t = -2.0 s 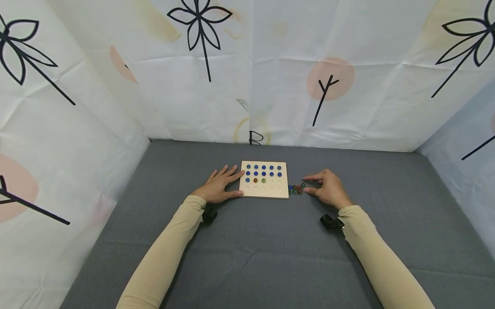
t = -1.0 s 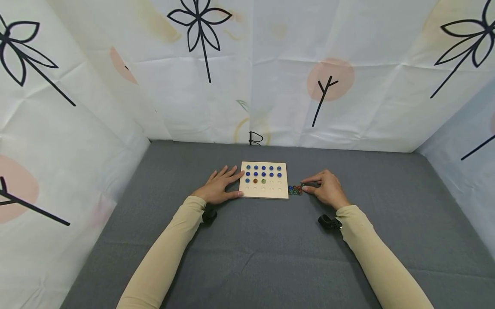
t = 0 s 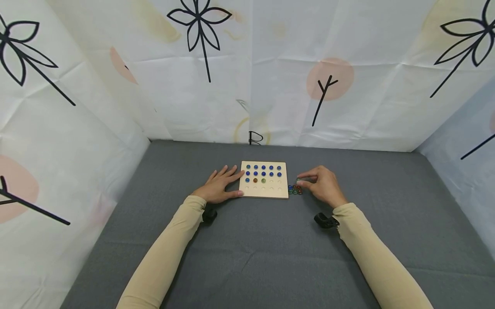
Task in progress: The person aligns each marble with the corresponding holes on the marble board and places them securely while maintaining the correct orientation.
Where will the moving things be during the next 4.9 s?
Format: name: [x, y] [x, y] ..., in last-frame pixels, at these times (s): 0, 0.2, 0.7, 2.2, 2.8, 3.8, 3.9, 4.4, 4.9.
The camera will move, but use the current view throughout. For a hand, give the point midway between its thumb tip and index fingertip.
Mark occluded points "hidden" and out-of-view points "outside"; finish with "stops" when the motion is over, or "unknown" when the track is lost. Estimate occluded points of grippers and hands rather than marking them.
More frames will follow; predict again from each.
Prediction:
green glass marble: [299, 182] [295, 181] [284, 180] [273, 180] stops
right hand: [299, 181] [295, 181] [284, 182] [272, 182] [270, 181] [270, 182] [270, 182] [273, 181] [278, 182]

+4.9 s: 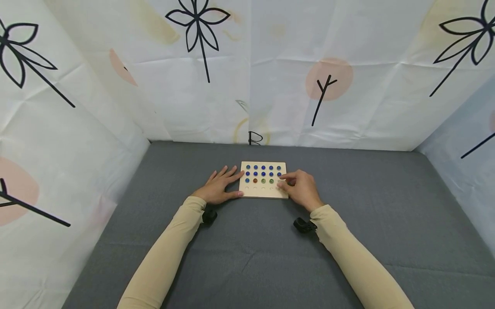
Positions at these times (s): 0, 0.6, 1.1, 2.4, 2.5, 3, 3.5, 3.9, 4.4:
right hand: [278, 182] [287, 183] [296, 186] [302, 193] stops

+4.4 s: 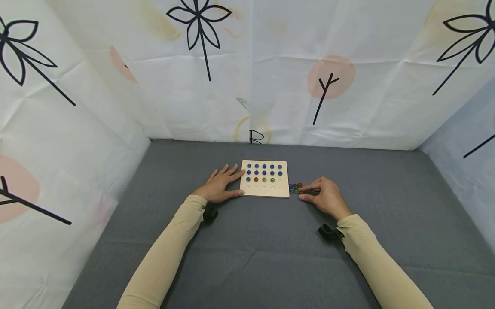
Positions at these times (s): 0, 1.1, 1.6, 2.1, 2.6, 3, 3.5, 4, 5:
red glass marble: [300, 191] [287, 179] [282, 179] stops
right hand: [300, 195] [286, 183] [281, 181] [279, 182] [279, 182] [278, 182] [282, 181] [292, 180] [299, 186]

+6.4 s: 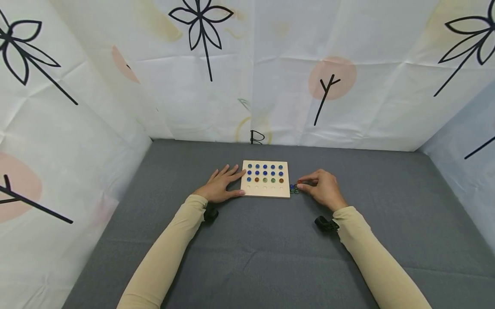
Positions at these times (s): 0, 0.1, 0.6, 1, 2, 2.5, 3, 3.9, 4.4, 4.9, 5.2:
red glass marble: [299, 183] [297, 183] [286, 185] [275, 185] [253, 186] [250, 186] stops
right hand: [298, 185] [297, 185] [285, 188] [273, 188] [251, 188] [248, 188] [245, 188] [245, 187] [247, 188] [254, 188] [260, 187]

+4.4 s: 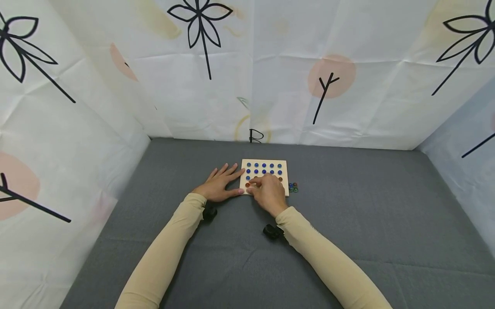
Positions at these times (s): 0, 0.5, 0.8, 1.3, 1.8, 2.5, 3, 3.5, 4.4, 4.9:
right hand: [246, 186] [253, 186] [259, 185] [272, 184] [283, 183] [296, 184] [299, 187] [299, 192] stops

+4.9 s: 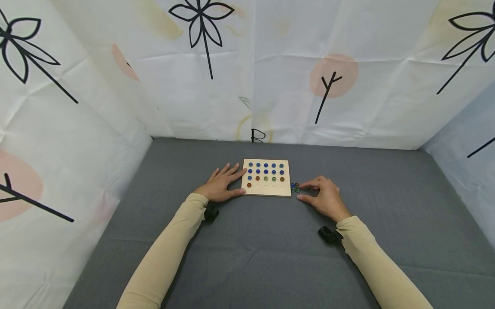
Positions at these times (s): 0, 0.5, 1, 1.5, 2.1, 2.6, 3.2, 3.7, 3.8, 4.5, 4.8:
green glass marble: [298, 190] [298, 190] [297, 190] [298, 189] [288, 186] [276, 185] [265, 186] [260, 187] stops
right hand: [299, 194] [297, 192] [297, 193] [298, 191] [287, 188] [274, 187] [262, 188] [258, 187] stops

